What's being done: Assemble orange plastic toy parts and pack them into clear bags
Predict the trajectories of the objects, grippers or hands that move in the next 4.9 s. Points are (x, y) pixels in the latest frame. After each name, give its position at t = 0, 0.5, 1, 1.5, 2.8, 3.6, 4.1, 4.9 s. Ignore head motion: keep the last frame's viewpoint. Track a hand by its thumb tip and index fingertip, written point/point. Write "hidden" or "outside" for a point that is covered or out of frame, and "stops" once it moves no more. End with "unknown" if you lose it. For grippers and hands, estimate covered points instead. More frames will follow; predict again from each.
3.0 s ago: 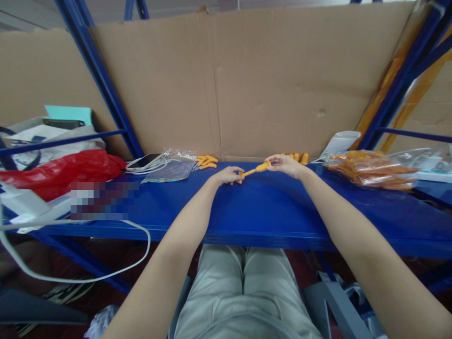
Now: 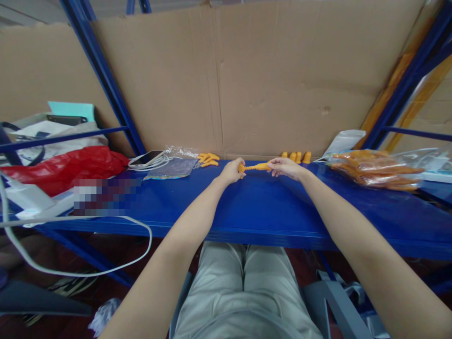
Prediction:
right hand: (264, 165)/(266, 165) (265, 166)/(266, 165) (263, 160)/(270, 171) (266, 166)/(266, 166) (261, 166)/(266, 174) (258, 162)/(263, 169) (270, 156)/(268, 166) (267, 158)/(265, 164)

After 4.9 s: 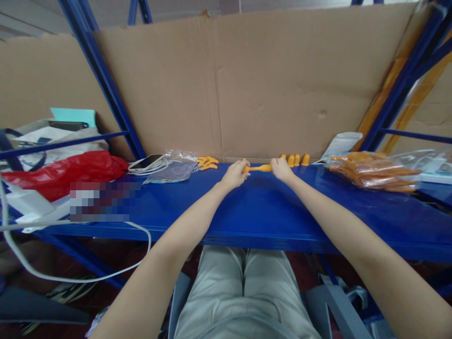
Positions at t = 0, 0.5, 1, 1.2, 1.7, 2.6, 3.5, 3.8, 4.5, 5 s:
orange T-handle corkscrew: (249, 169) (250, 167) (250, 169) (249, 169) (244, 168) (263, 166) (269, 164) stops
orange plastic corkscrew sleeve: (266, 168) (266, 169) (265, 171) (265, 172) (259, 174) (268, 173) (270, 170) (271, 170) hidden hidden
orange T-handle corkscrew: (210, 166) (210, 166) (210, 166) (210, 166) (210, 166) (210, 166) (210, 166) (210, 166) (212, 165) (243, 168)
left hand: (246, 174)/(249, 168) (246, 171)/(250, 166) (245, 173)/(250, 167) (244, 172)/(248, 166) (239, 172)/(246, 162) (243, 175)/(247, 168) (243, 176)/(248, 172) (233, 173)/(234, 168) (216, 172)/(213, 167) (239, 175)/(244, 176)

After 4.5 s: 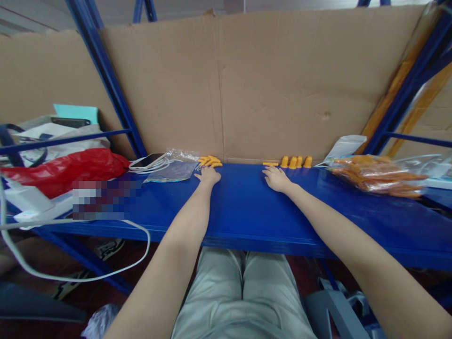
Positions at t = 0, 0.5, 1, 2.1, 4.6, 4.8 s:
orange T-handle corkscrew: (214, 165) (245, 169) (244, 170) (243, 171) (242, 178) (242, 177)
left hand: (217, 173)/(214, 168) (241, 176)/(245, 177) (229, 175)/(231, 170) (231, 173)/(231, 173) (240, 179)/(237, 178) (241, 179)/(237, 178)
right hand: (265, 177)/(261, 171) (265, 176)/(260, 172) (265, 177)/(260, 173) (252, 182)/(247, 184) (302, 166)/(302, 165) (303, 167)/(304, 166)

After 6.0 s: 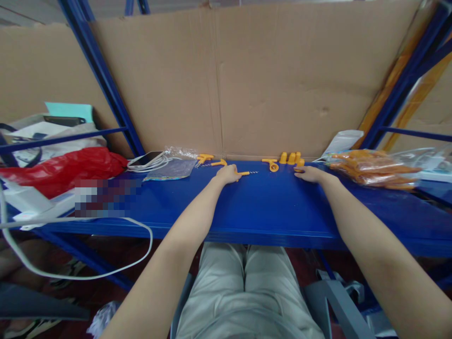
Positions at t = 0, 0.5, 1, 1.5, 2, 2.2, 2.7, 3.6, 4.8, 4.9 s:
orange T-handle corkscrew: (241, 174) (242, 173) (244, 172) (245, 172) (244, 170) (244, 169) (244, 169) (244, 169) (247, 168) (248, 166)
orange plastic corkscrew sleeve: hidden (288, 165) (273, 167) (268, 170) (262, 168) (262, 169) (263, 169) (264, 168) stops
left hand: (240, 175)/(236, 175) (242, 174)/(239, 172) (246, 174)/(242, 170) (246, 174)/(243, 170) (245, 173)/(243, 168) (245, 173)/(243, 167) (246, 174)/(244, 168) (246, 174)/(244, 168) (246, 171)/(246, 165) (247, 170)/(246, 164)

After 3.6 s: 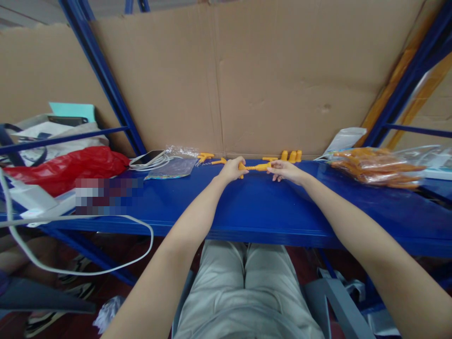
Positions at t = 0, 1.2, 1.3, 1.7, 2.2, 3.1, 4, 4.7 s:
right hand: (265, 168)/(266, 166) (268, 160)/(271, 170) (269, 159)/(271, 169) (267, 161)/(269, 167) (266, 168)/(267, 166) (267, 161)/(271, 170) (262, 165)/(267, 167) (259, 176)/(264, 172)

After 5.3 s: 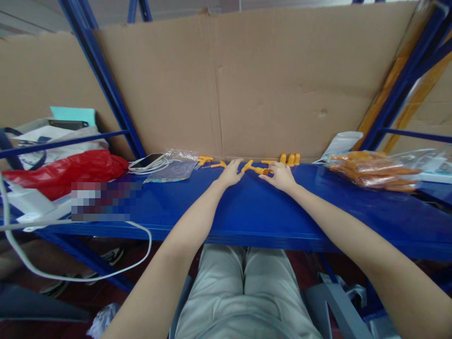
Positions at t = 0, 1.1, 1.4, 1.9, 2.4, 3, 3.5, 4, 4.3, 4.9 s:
orange T-handle corkscrew: (249, 167) (263, 165) stops
orange T-handle corkscrew: (220, 165) (220, 165) (220, 165) (220, 165) (218, 163) (222, 167) (224, 169) (230, 171) (230, 171) (234, 172)
left hand: (242, 172)/(245, 161) (244, 176)/(246, 167) (241, 175)/(241, 168) (214, 169)/(208, 162) (220, 169)/(220, 167) (234, 170)/(241, 166) (226, 176)/(231, 169) (227, 173)/(234, 167) (226, 175)/(231, 166) (228, 175)/(234, 171)
right hand: (259, 175)/(264, 173) (261, 177)/(259, 178) (262, 178)/(260, 177) (262, 179)/(258, 176) (262, 180)/(258, 177) (261, 179)/(258, 178) (261, 179)/(257, 177) (262, 180)/(258, 178) (261, 179)/(257, 178) (279, 164)/(276, 160)

